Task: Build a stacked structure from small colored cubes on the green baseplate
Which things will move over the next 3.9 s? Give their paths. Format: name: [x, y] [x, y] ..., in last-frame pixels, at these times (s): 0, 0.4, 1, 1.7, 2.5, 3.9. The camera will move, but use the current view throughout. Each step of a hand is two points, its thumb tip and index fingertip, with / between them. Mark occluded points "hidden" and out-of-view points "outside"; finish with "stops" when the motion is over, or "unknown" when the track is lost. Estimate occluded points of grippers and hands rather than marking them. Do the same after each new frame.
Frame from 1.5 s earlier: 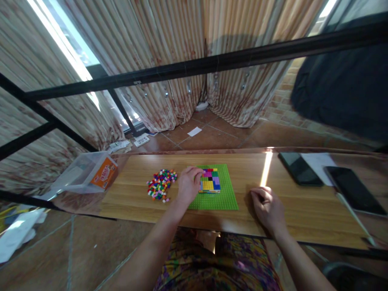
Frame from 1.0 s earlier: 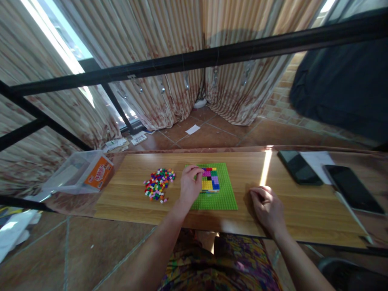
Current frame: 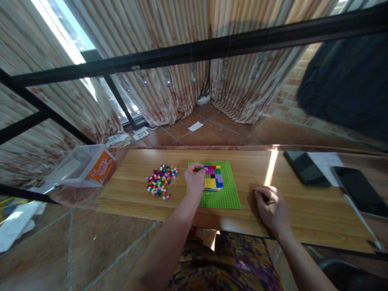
small white cube: [164, 198] [164, 198] [164, 198] [162, 197] [160, 197] [208, 169]
left hand: [204, 172]/[204, 167] [200, 168]/[202, 162] [205, 167]/[208, 169] [187, 182]/[189, 176] [164, 197]/[166, 198] [208, 172]/[210, 174]

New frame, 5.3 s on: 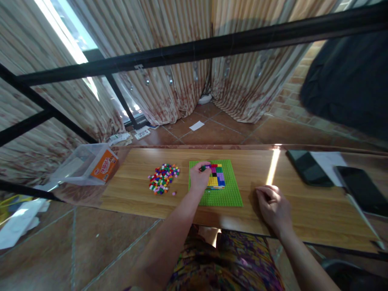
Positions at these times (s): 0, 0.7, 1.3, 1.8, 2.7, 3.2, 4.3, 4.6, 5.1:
small pink cube: [174, 193] [174, 193] [176, 193] [202, 173] [206, 169] hidden [207, 168] stops
left hand: [210, 170]/[211, 164] [171, 195]/[172, 187] [178, 192]/[181, 193] [202, 173]/[205, 172] [205, 171]/[208, 170] [205, 171]/[209, 173] [158, 196]/[161, 191] [166, 195]/[168, 191] [165, 191]/[168, 190]

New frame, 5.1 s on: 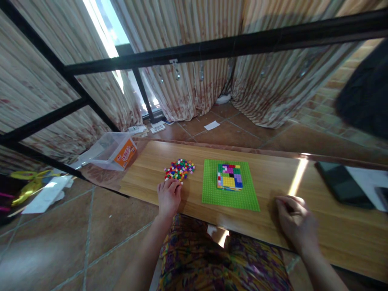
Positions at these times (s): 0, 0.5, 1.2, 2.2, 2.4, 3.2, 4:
small green cube: hidden [182, 182] [226, 166] [223, 164] stops
left hand: [180, 185]/[182, 184] [181, 183]/[183, 182] [226, 169]/[227, 172] [223, 167]/[224, 163] stops

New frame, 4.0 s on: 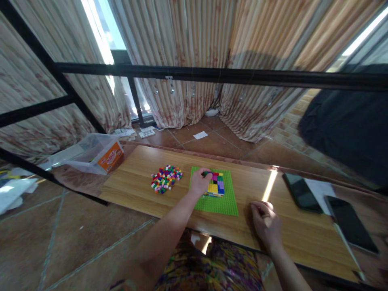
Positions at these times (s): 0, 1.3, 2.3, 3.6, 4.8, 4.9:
small white cube: hidden hidden hidden [175, 186] [202, 210] [204, 210]
small dark green cube: hidden hidden hidden [174, 189] [198, 211] [199, 212]
left hand: [210, 175]/[211, 173] [210, 175]/[213, 175] [138, 176]/[137, 173] [150, 185]/[152, 185] [202, 215]/[200, 219] [202, 215]/[201, 219]
right hand: [252, 204]/[250, 205] [213, 172]/[213, 179] [161, 187]/[159, 189] [176, 188]/[174, 184] [202, 209]/[200, 217] [204, 209]/[201, 217]

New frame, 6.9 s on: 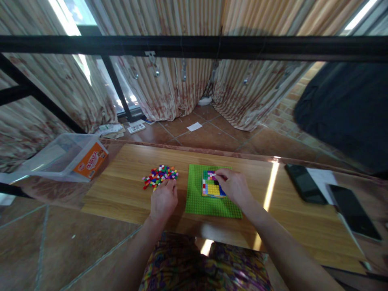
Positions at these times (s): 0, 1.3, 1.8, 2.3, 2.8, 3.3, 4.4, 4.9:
small red cube: hidden hidden hidden hidden hidden [171, 192] [220, 170] [217, 172]
left hand: [174, 187]/[176, 186] [214, 172]/[218, 172] [213, 171]/[216, 172] [165, 172]/[169, 172] [129, 178]/[129, 174] stops
right hand: [215, 175]/[213, 178] [217, 175]/[213, 172] [224, 175]/[221, 171] [231, 195]/[227, 193] [181, 196]/[176, 196] [173, 193]/[169, 194] [224, 174]/[216, 171] [220, 174]/[214, 171]

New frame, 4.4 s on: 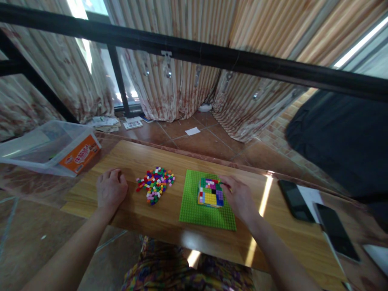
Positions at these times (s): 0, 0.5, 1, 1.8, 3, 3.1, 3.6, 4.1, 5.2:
small light-colored cube: hidden hidden hidden hidden hidden hidden hidden [171, 185] [212, 186]
right hand: [222, 184]/[214, 179] [219, 183]/[212, 179] [218, 184]/[215, 178] [219, 182]/[216, 180] [220, 176]/[214, 180] [229, 173]/[221, 178] [181, 199]/[175, 198] [172, 187]/[167, 188] [215, 187]/[210, 188]

